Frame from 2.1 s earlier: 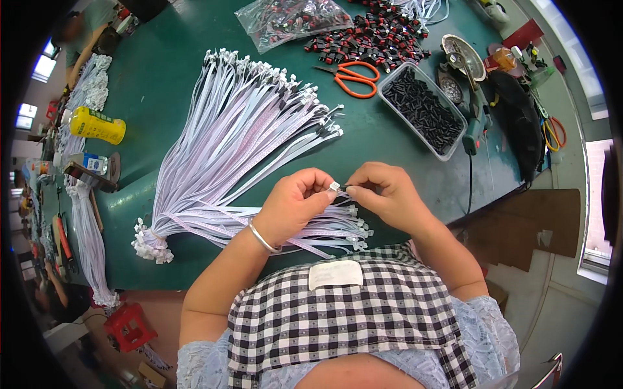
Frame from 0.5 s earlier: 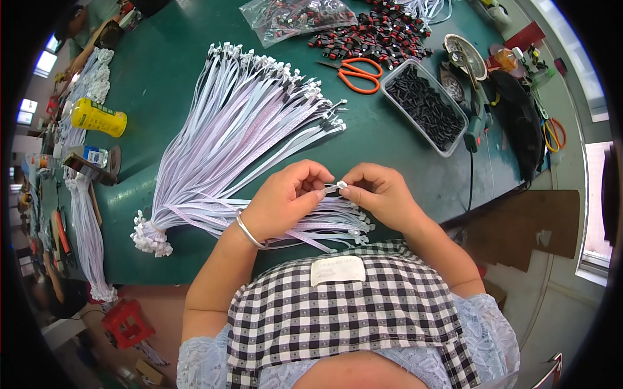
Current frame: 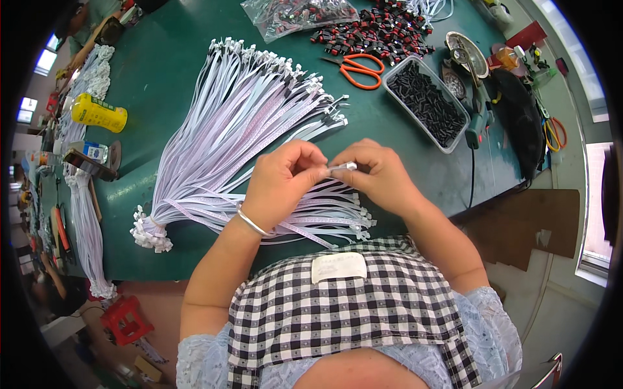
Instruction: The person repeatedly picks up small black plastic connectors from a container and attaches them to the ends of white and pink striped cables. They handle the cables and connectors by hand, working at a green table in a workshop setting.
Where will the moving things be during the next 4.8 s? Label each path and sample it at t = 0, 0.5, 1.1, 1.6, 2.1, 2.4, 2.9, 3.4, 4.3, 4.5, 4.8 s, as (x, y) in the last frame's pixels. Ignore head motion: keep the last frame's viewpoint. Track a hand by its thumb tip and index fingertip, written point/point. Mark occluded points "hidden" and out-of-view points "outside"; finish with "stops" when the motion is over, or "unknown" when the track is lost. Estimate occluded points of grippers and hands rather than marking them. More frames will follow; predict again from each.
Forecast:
small black connector: hidden hidden hidden (379, 160) (376, 176) (383, 175) (392, 169) (384, 166) (385, 153) (376, 164) (354, 175)
left hand: (321, 173)/(318, 162) (330, 178)/(322, 169) (338, 184)/(335, 177) (341, 192)/(339, 190) stops
right hand: (337, 176)/(335, 162) (434, 119)/(434, 113) (438, 106)/(438, 101) (390, 153)/(388, 147) (379, 174)/(386, 168) (385, 177)/(387, 170) (397, 172)/(403, 162) (389, 168)/(392, 164) (388, 157)/(391, 149) (380, 168)/(381, 162) (359, 181)/(359, 172)

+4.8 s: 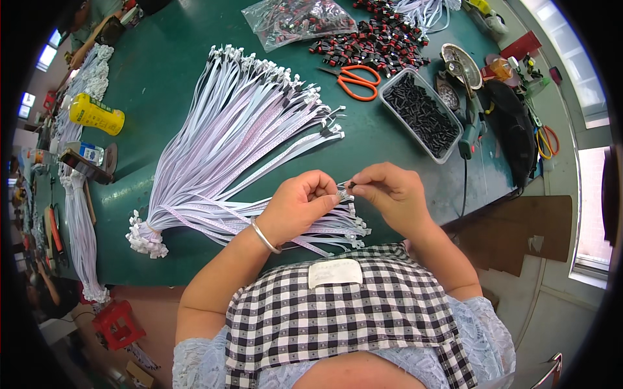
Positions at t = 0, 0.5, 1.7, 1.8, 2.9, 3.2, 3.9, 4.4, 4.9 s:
white and pink ribbon cable: (339, 194) (339, 193) (339, 193) (339, 193) (329, 206) (331, 199) (251, 179) hidden hidden
white and pink ribbon cable: hidden hidden hidden hidden hidden hidden hidden (319, 174) (309, 165)
small black connector: (350, 185) (347, 190) (343, 191) (343, 191) (336, 198) (335, 191) hidden hidden hidden
left hand: (337, 201)/(335, 196) (335, 201)/(334, 195) (336, 202)/(334, 196) (336, 202)/(334, 196) (334, 214)/(333, 195) (330, 205)/(329, 186) (323, 148)/(324, 141) (292, 178)/(289, 171) (289, 169)/(288, 166)
right hand: (355, 191)/(355, 182) (354, 194)/(355, 186) (352, 193)/(349, 187) (351, 193)/(349, 187) (352, 204)/(349, 197) (347, 204)/(346, 198) (356, 173)/(357, 164) (364, 143)/(368, 138) (334, 197)/(335, 176)

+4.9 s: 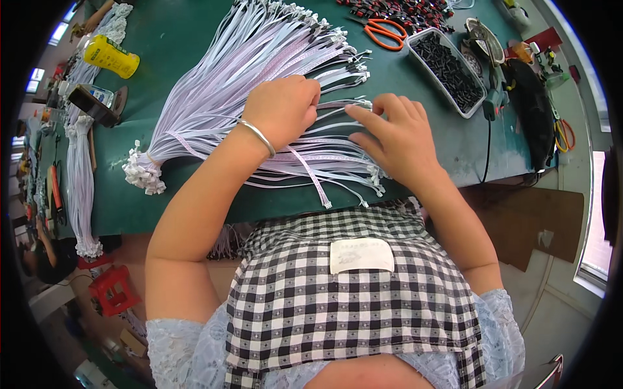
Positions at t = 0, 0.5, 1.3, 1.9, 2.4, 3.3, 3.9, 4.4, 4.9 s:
white and pink ribbon cable: (331, 104) (330, 100) (320, 83) (302, 100) (302, 100) hidden hidden hidden hidden
white and pink ribbon cable: hidden hidden (318, 125) (321, 122) (361, 110) (347, 113) (353, 125) (331, 114) (358, 112)
small black connector: hidden hidden hidden hidden hidden hidden (452, 73) (350, 109) (375, 105)
left hand: (308, 106)/(308, 103) (305, 96)/(305, 93) (298, 83)/(301, 81) (284, 162)/(301, 153) (354, 115)/(354, 109) (346, 114)/(345, 116) (350, 128)/(348, 125) (354, 129)/(347, 123) (370, 124)/(356, 125)
right hand: (356, 137)/(358, 114) (348, 162)/(354, 154) (379, 126)/(386, 122) (377, 126)/(384, 122) (400, 107)/(403, 97) (445, 83)/(446, 78) (456, 73)/(455, 68) (359, 121)/(355, 111) (374, 112)/(382, 102)

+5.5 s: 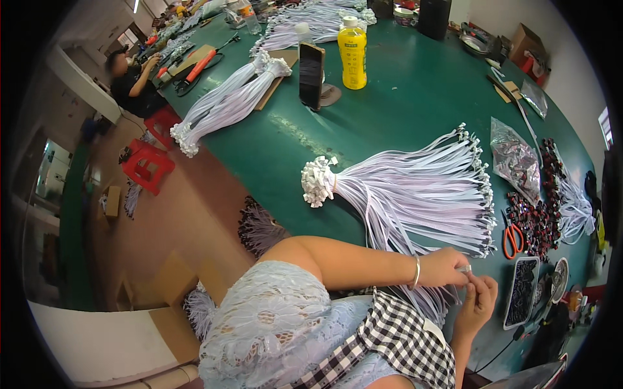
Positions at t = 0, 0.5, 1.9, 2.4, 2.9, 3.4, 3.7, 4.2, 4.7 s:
white and pink ribbon cable: (462, 269) (461, 267) (453, 283) (454, 283) (454, 283) (451, 284) (448, 288) (450, 278) (472, 258)
small black connector: (469, 278) hidden (464, 284) (461, 284) (457, 285) (453, 287) (451, 287) (454, 284) (474, 264)
left hand: (466, 282)/(465, 282) (466, 279)/(465, 280) (452, 283)/(453, 280) (452, 285)/(452, 280) (452, 284)/(453, 279) (450, 286)/(451, 282) (446, 292)/(454, 283) (438, 281)/(453, 276) (461, 262)/(471, 258)
right hand: (469, 283)/(472, 279) (471, 282)/(476, 272) (465, 288)/(468, 283) (462, 288)/(465, 283) (459, 288)/(462, 283) (456, 291)/(458, 287) (449, 294)/(452, 290) (450, 294)/(452, 290) (477, 271)/(483, 261)

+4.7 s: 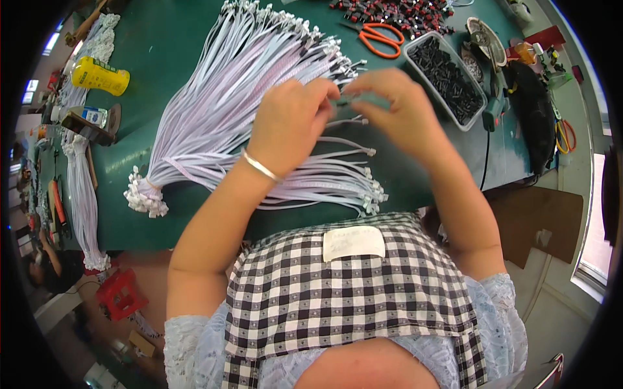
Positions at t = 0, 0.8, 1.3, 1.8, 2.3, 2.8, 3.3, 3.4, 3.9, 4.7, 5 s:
white and pink ribbon cable: (331, 140) (331, 140) (331, 140) (331, 140) (346, 134) (319, 98) (350, 116) (350, 122) (340, 118) (330, 124) (331, 126)
left hand: (327, 114)/(332, 100) (308, 132)/(323, 110) (303, 101)/(308, 96) (299, 80)/(299, 76) (329, 138)/(334, 126) (330, 98)/(331, 98) (359, 126)/(357, 123) (358, 129)/(358, 124) (358, 126)/(358, 121) (343, 129)/(339, 124) (344, 130)/(345, 124)
right hand: (357, 105)/(351, 90) (444, 81)/(446, 76) (445, 76)/(446, 73) (447, 88)/(443, 80) (423, 143)/(420, 138) (419, 141)/(417, 137) (386, 134)/(388, 129) (374, 135)/(376, 130) (384, 123)/(383, 119) (370, 127)/(367, 120) (369, 120)/(364, 113)

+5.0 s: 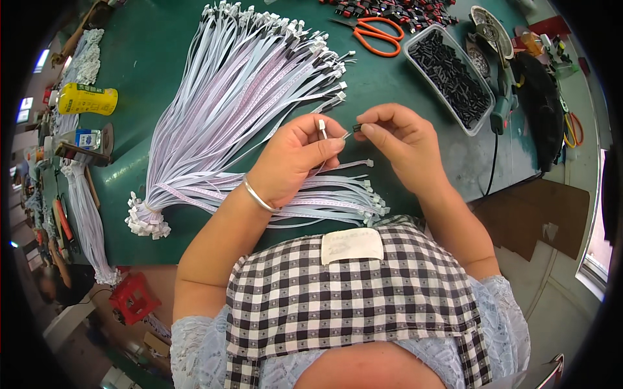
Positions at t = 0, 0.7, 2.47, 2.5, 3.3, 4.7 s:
white and pink ribbon cable: (325, 136) (324, 136) (322, 135) (322, 136) (320, 137) (340, 152)
small black connector: (357, 127) (351, 131) (347, 132) (347, 132) (348, 133) (350, 145)
left hand: (338, 141)/(339, 133) (338, 140)/(339, 132) (340, 139)/(339, 131) (340, 138)/(339, 131) (340, 139)/(340, 132) (328, 158)/(328, 131)
right hand: (365, 127)/(360, 120) (360, 131)/(355, 123) (359, 130)/(356, 124) (359, 131)/(356, 124) (359, 133)/(355, 127) (355, 148)/(351, 141)

